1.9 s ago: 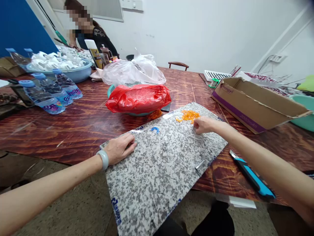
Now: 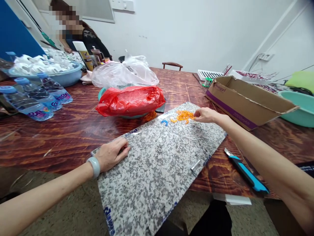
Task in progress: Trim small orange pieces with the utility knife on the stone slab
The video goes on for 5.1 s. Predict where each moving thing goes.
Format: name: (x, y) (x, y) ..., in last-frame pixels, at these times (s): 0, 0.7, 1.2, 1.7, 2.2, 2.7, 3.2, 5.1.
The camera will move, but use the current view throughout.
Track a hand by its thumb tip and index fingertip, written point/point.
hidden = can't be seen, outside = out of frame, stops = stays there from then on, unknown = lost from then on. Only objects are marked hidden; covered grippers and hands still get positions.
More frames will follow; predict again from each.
right hand: (195, 119)/(195, 119) (200, 128)/(199, 128) (153, 99)/(152, 98) (184, 121)/(183, 120) (195, 134)/(192, 134) (195, 138)/(194, 137) (185, 125)/(184, 124) (216, 128)/(217, 128)

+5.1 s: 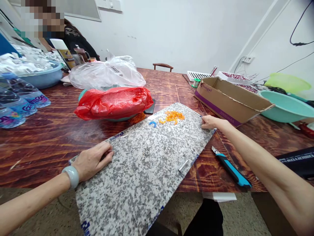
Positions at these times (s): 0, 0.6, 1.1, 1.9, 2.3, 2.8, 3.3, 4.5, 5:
right hand: (203, 128)/(204, 128) (203, 128)/(201, 125) (202, 128)/(201, 127) (177, 116)/(179, 117) (131, 96)/(130, 92) (207, 132)/(206, 129) (205, 133)/(204, 132) (198, 130)/(196, 130) (198, 130)/(197, 131)

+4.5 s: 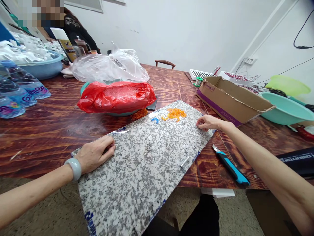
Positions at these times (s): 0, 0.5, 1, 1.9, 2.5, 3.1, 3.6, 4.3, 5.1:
right hand: (200, 128)/(198, 128) (200, 128)/(198, 128) (184, 117)/(186, 118) (174, 106)/(172, 107) (197, 136)/(196, 133) (198, 135)/(198, 135) (176, 117)/(176, 117) (190, 121)/(188, 120) (204, 142)/(201, 140)

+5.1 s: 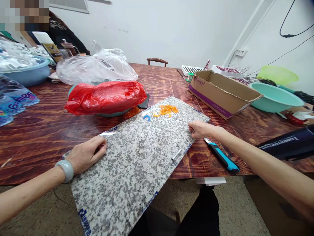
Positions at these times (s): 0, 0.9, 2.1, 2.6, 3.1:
left hand: (107, 147)/(105, 148) (102, 148)/(102, 150) (102, 148)/(102, 151) stops
right hand: (195, 135)/(193, 133) (121, 85)/(116, 81) (147, 103)/(149, 104) (111, 99)/(112, 102) (111, 97)/(106, 96)

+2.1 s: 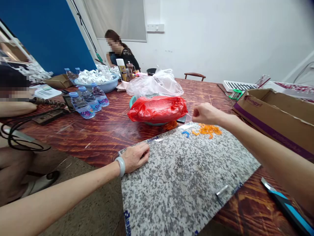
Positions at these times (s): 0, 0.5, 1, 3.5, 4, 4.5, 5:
left hand: (149, 153)/(148, 155) (148, 154)/(147, 155) (148, 154)/(147, 155) (132, 159)/(136, 161) (215, 214)/(212, 214) (217, 198)/(214, 198) (221, 198)/(217, 200)
right hand: (195, 119)/(197, 121) (161, 109)/(160, 111) (159, 107)/(155, 106) unknown

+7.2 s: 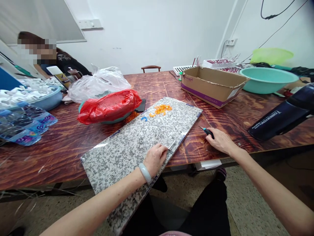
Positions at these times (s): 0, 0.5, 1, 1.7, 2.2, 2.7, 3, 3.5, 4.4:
blue and black utility knife: (215, 138) (196, 152) (184, 157) (184, 159) (183, 159) (191, 164) (197, 164) (197, 165) (199, 155)
left hand: (166, 151)/(168, 153) (165, 151)/(167, 153) (165, 151)/(166, 152) (166, 152)/(166, 152) (157, 150)/(158, 152) (160, 155)/(161, 157) (162, 155)/(163, 157) (163, 154)/(164, 156) (169, 150)/(169, 153)
right hand: (208, 135)/(206, 133) (184, 145)/(188, 149) (177, 158)/(179, 157) (178, 159)/(180, 158) (177, 159)/(177, 156) (178, 156)/(181, 157) (186, 154)/(186, 155) (185, 156)/(187, 155) (188, 146)/(187, 145)

